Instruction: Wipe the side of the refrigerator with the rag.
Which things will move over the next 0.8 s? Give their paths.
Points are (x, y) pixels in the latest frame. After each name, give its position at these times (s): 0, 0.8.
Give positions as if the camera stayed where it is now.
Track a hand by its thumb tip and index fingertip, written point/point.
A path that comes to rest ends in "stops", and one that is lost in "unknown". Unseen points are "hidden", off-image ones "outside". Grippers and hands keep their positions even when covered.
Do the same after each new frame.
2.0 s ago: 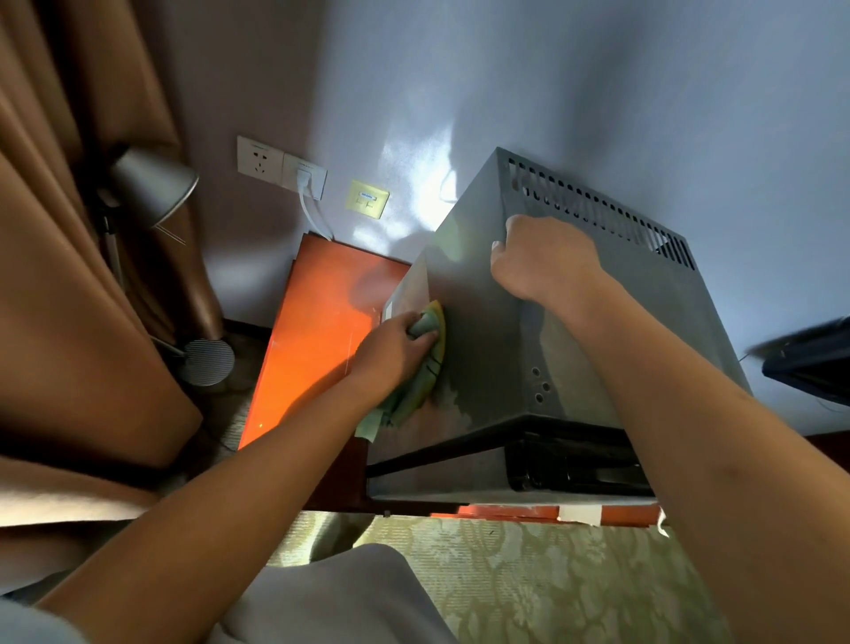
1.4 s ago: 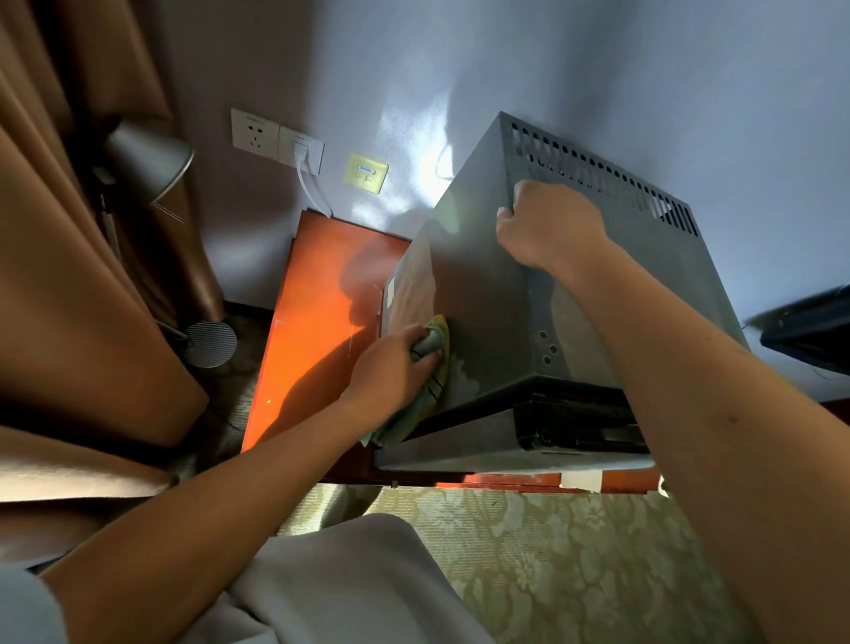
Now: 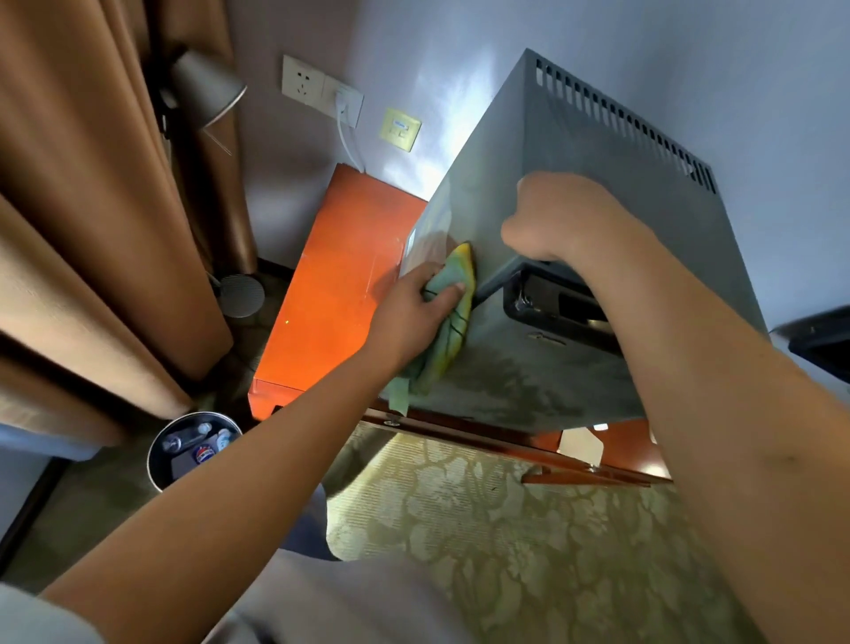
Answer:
green rag: (442, 323) (396, 379)
left hand: (462, 285)/(453, 287) (417, 331)/(409, 336)

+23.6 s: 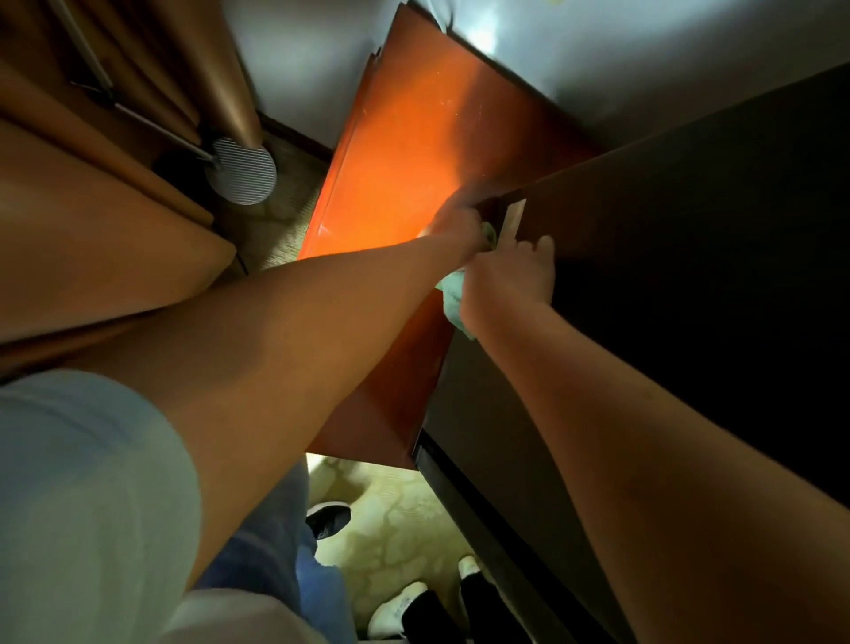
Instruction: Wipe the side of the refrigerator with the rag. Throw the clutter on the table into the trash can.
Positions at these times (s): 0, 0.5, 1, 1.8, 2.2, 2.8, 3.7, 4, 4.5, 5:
green rag: hidden (420, 404) (381, 523) outside hidden outside outside outside stops

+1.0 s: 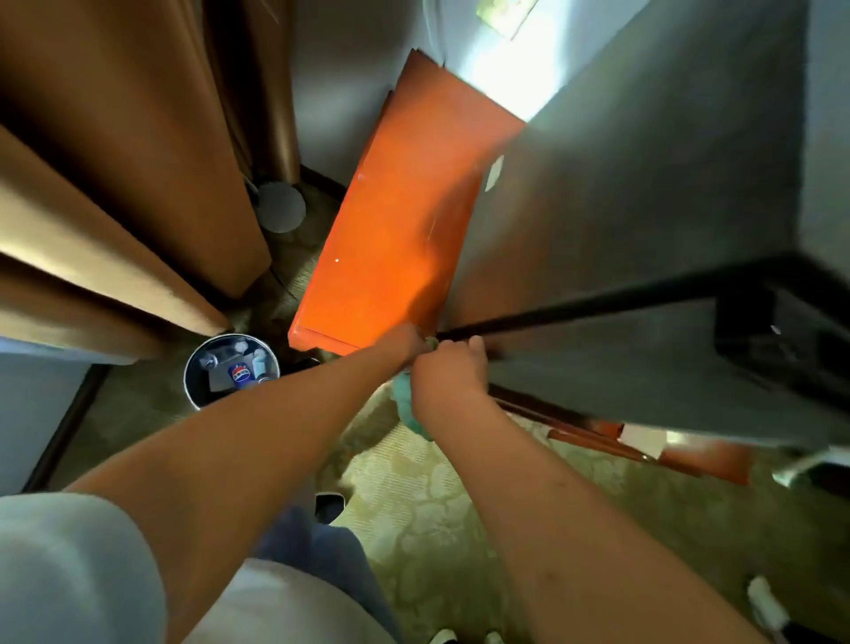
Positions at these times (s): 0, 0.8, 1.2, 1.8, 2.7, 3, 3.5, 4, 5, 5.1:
green rag: (406, 400) (571, 339) outside outside outside outside outside outside hidden hidden
left hand: (431, 343)/(421, 350) (643, 260)/(570, 248) outside outside outside outside outside (751, 413)/(745, 418) (644, 427)/(604, 432) (638, 428)/(600, 436)
right hand: (424, 386)/(426, 377) (623, 497)/(660, 419) outside outside outside outside outside (768, 427)/(748, 426) (683, 357)/(681, 361) (677, 358)/(679, 356)

